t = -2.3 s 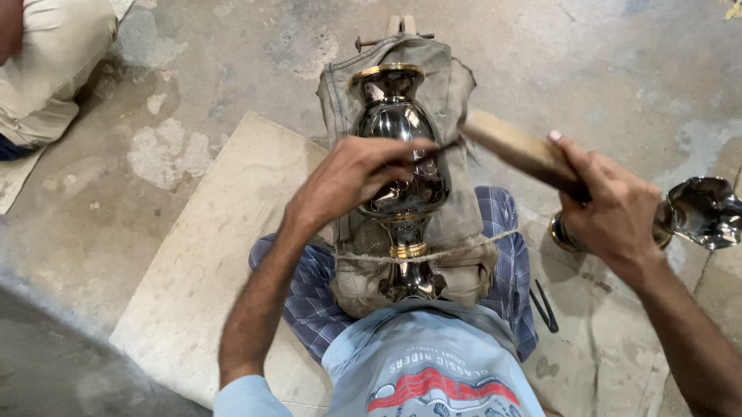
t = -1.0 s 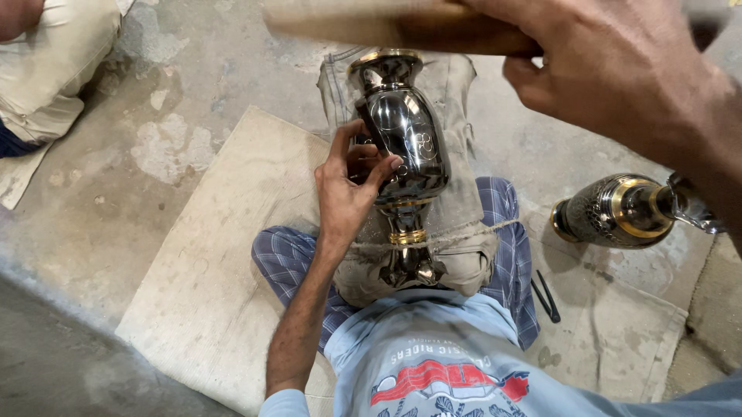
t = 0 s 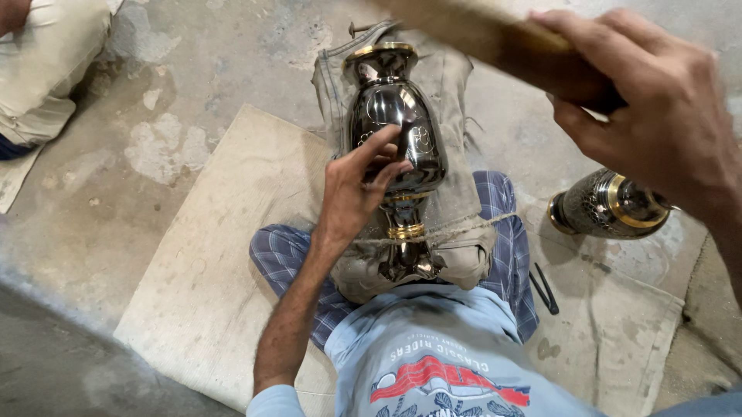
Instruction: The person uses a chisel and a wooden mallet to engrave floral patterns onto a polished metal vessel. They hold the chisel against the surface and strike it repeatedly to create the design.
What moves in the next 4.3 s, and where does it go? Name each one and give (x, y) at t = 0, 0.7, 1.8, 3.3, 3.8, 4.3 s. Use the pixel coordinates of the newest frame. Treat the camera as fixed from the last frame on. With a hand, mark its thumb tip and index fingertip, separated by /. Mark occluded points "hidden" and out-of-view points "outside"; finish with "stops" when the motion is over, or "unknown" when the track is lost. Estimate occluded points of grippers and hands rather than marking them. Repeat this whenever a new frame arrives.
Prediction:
wooden mallet stick: (551, 64) (544, 131) (561, 174) (566, 164) (525, 104) (457, 77)
dark metal chisel: (401, 142) (421, 148) (435, 165) (387, 161) (352, 171) (349, 180)
left hand: (403, 164)/(398, 128) (407, 173)/(417, 138) (410, 182)/(435, 154) (383, 173)/(386, 149) (378, 177)/(351, 160) (380, 182)/(351, 172)
right hand: (562, 97)/(544, 24) (562, 149)/(562, 103) (562, 178)/(577, 148) (562, 186)/(576, 143) (537, 136)/(522, 73) (418, 106)/(373, 89)

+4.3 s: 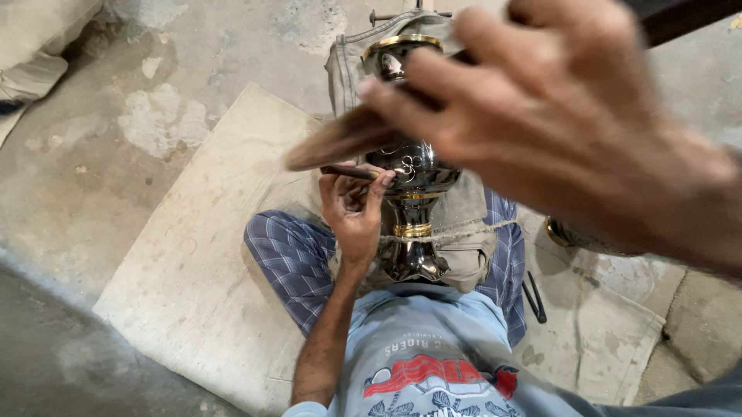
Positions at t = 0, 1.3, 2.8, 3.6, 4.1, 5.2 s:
wooden mallet stick: (487, 79) (499, 99) (466, 42) (559, 92) (516, 175) (595, 125)
dark metal chisel: (354, 173) (351, 202) (369, 137) (414, 153) (448, 139) (449, 141)
left hand: (384, 177)/(356, 164) (378, 180)/(356, 167) (394, 158)/(368, 129) (409, 176)/(416, 140) (421, 167)/(451, 131) (423, 168)/(449, 127)
right hand: (443, 104)/(398, 82) (407, 138)/(412, 95) (504, 57)/(457, 19) (568, 122)/(560, 48) (528, 204)/(529, 161) (561, 169)/(579, 138)

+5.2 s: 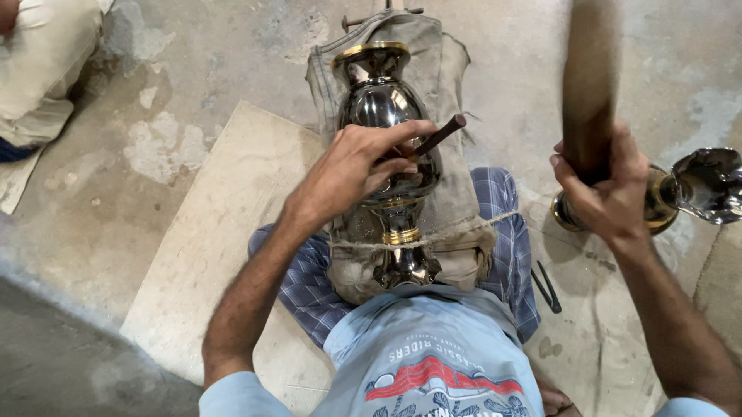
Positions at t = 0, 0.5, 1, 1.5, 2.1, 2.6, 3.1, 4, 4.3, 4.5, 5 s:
wooden mallet stick: (589, 104) (590, 81) (556, 102) (554, 79) (548, 84) (489, 36) (488, 39) (543, 115) (547, 125) (565, 124) (537, 160)
dark metal chisel: (435, 139) (416, 121) (409, 124) (386, 130) (363, 133) (358, 134) (368, 128) (422, 132) (427, 132) (428, 138) (429, 153)
left hand: (412, 169)/(433, 125) (406, 159)/(413, 116) (402, 159)/(405, 115) (400, 155)/(393, 115) (390, 156)/(357, 120) (388, 157)/(355, 127) (393, 156)/(362, 119) (406, 165)/(417, 126) (409, 166)/(423, 126) (410, 173)/(426, 129) (406, 175)/(431, 140)
right hand: (559, 154)/(573, 120) (559, 129)/(578, 96) (584, 119)/(574, 64) (576, 100)/(547, 53) (566, 85)/(503, 58) (538, 46)/(499, 18) (529, 53)/(483, 9) (563, 133)/(552, 76) (560, 150)/(567, 108) (562, 150)/(587, 101) (559, 181)/(564, 142)

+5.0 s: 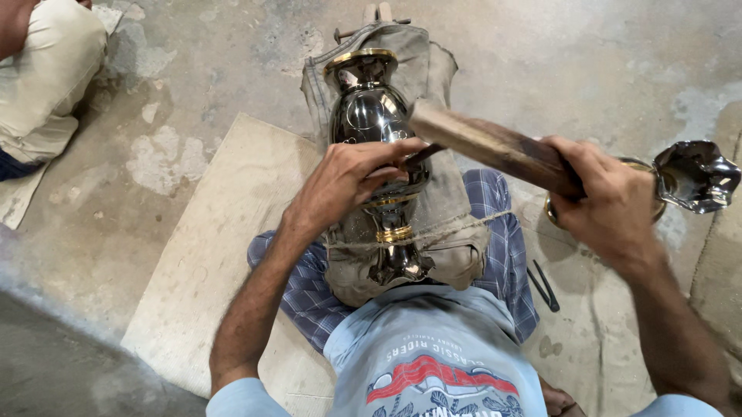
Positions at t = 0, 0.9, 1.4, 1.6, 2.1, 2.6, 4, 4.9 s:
wooden mallet stick: (527, 160) (523, 178) (558, 182) (593, 179) (450, 258) (419, 303) (520, 137) (526, 109)
dark metal chisel: (422, 155) (431, 168) (431, 172) (430, 170) (333, 218) (342, 220) (393, 124) (403, 140)
left hand: (400, 178)/(423, 143) (400, 182)/(429, 154) (390, 179)/(428, 156) (392, 183)/(428, 156) (360, 224)/(330, 202) (365, 222)/(336, 206) (394, 160)/(388, 117) (395, 164)/(400, 130)
right hand: (550, 179)/(552, 141) (519, 191)/(529, 180) (526, 186)/(539, 171) (530, 185)/(542, 171) (466, 274)/(453, 246) (435, 288)/(437, 273) (526, 165)/(523, 119) (552, 124)/(532, 69)

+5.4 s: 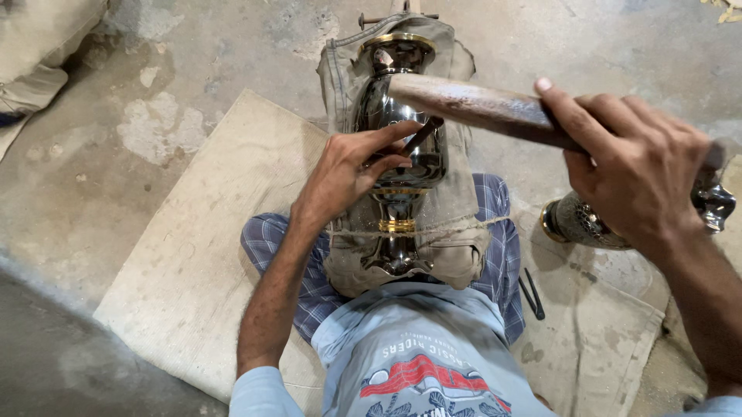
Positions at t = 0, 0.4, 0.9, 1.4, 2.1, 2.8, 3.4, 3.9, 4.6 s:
wooden mallet stick: (545, 122) (561, 116) (557, 122) (552, 113) (523, 96) (491, 97) (533, 79) (558, 44) (491, 49)
dark metal chisel: (419, 138) (416, 147) (419, 145) (406, 149) (383, 152) (367, 156) (377, 128) (383, 132) (381, 137)
left hand: (405, 164)/(416, 128) (403, 166)/(417, 135) (402, 167)/(416, 134) (400, 174)/(406, 138) (386, 169)/(380, 141) (382, 171)/(362, 147) (391, 155)/(368, 117) (392, 159)/(373, 120) (395, 161)/(373, 128)
right hand: (561, 134)/(554, 97) (562, 133)/(566, 87) (569, 130)/(576, 89) (565, 125)/(567, 75) (548, 105)/(508, 64) (518, 85)/(457, 55) (571, 110)/(538, 52) (571, 83)/(536, 0) (532, 87)/(492, 26)

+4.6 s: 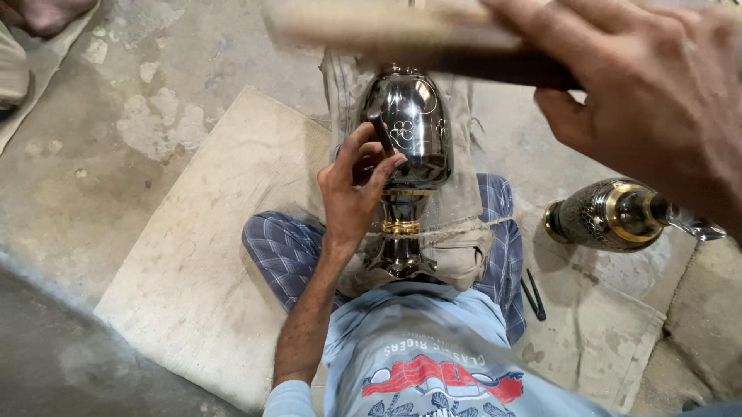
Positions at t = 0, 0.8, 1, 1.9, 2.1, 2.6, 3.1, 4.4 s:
wooden mallet stick: (499, 49) (511, 92) (508, 79) (544, 112) (528, 115) (523, 125) (551, 127) (521, 190)
dark metal chisel: (384, 137) (384, 142) (386, 141) (393, 142) (394, 147) (398, 150) (410, 154) (337, 167)
left hand: (398, 160)/(376, 127) (397, 163)/(379, 132) (397, 164)/(380, 133) (400, 166)/(389, 134) (396, 166)/(390, 135) (396, 172)/(392, 141) (402, 176)/(406, 144) (353, 174)/(338, 150)
right hand: (540, 88)/(500, 26) (545, 105)/(498, 32) (546, 101)/(504, 47) (577, 124)/(537, 81) (570, 137)/(539, 73) (552, 140)/(548, 97) (551, 158)/(561, 124) (504, 221)/(507, 190)

